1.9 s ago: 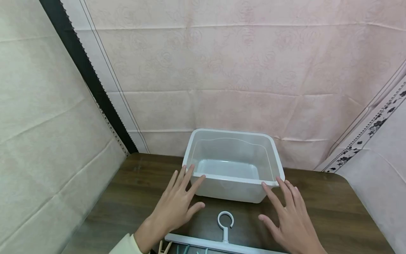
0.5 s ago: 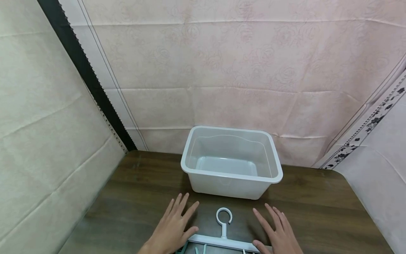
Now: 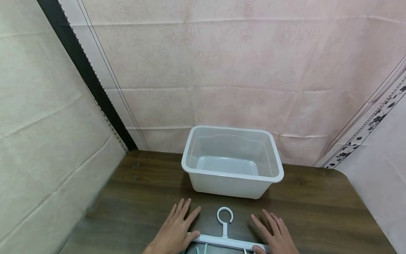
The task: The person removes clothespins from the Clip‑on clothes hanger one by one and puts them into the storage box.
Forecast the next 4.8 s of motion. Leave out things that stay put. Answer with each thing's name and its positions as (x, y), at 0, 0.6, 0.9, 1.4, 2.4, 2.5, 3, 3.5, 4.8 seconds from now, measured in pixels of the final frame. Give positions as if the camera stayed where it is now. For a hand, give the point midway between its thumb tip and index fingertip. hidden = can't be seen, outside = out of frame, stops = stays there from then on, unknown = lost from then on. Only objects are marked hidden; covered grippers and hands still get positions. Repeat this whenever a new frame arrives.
white clip-on clothes hanger: (225, 241) (225, 241) (225, 241) (225, 241) (226, 237) (227, 236) (228, 230) (228, 226) (229, 221)
pale pink clothespin: hidden hidden hidden hidden outside outside outside (271, 250) (272, 241)
right hand: (248, 230) (249, 238) (249, 242) (250, 246) (253, 244) (254, 242) (256, 234) (257, 230) (261, 224)

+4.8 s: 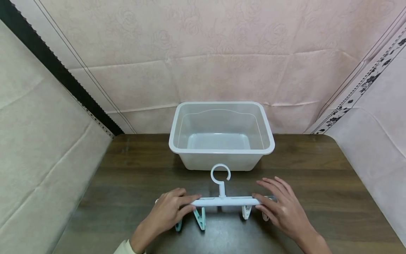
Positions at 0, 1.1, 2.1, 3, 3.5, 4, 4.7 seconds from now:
white clip-on clothes hanger: (222, 201) (217, 195) hidden (217, 193) stops
pale pink clothespin: (265, 216) (263, 204) hidden (266, 202) (266, 201) (265, 200) (265, 198)
right hand: (253, 201) (272, 184) (279, 191) (279, 198) (279, 196) (281, 195) (287, 192)

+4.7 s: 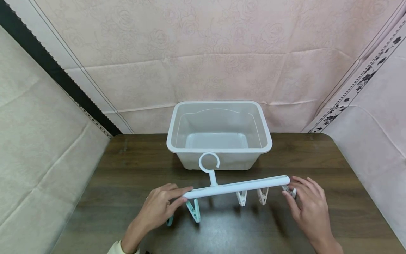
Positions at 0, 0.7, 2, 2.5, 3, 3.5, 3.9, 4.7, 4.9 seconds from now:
grey clothespin: (290, 191) (290, 190) (296, 195) (286, 183) (274, 161) (263, 142) (258, 135) (254, 136) hidden
pale pink clothespin: (263, 196) (260, 194) (258, 192) (258, 193) (256, 194) (255, 197) stops
right hand: (284, 190) (287, 188) (293, 194) (284, 183) (269, 160) (257, 140) (253, 136) (248, 134) (248, 134)

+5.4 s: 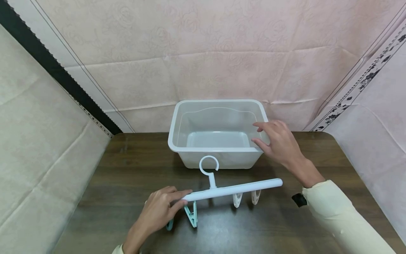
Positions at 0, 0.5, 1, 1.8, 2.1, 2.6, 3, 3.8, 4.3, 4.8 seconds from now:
pale pink clothespin: (256, 197) (257, 198) (256, 195) (255, 193) (255, 194) (255, 193) (255, 192) (258, 190) stops
right hand: (251, 133) (253, 133) (256, 141) (259, 152) (259, 159) (262, 166) (264, 173) (279, 186) (271, 186) (261, 187)

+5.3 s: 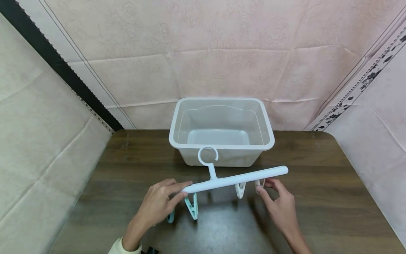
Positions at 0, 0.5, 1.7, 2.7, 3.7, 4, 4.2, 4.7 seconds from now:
pale pink clothespin: (259, 186) (260, 188) (266, 185) (268, 184) (268, 183) (269, 182) (268, 181) (272, 183)
right hand: (258, 183) (257, 187) (263, 185) (267, 184) (266, 184) (269, 183) stops

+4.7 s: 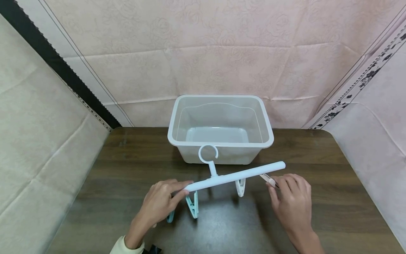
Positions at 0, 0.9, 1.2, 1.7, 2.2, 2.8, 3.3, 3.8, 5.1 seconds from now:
pale pink clothespin: (271, 181) (277, 185) (276, 178) (273, 159) (270, 140) (259, 130) (253, 129) (249, 129) hidden
right hand: (269, 181) (275, 182) (272, 176) (270, 156) (269, 139) (257, 129) (250, 127) stops

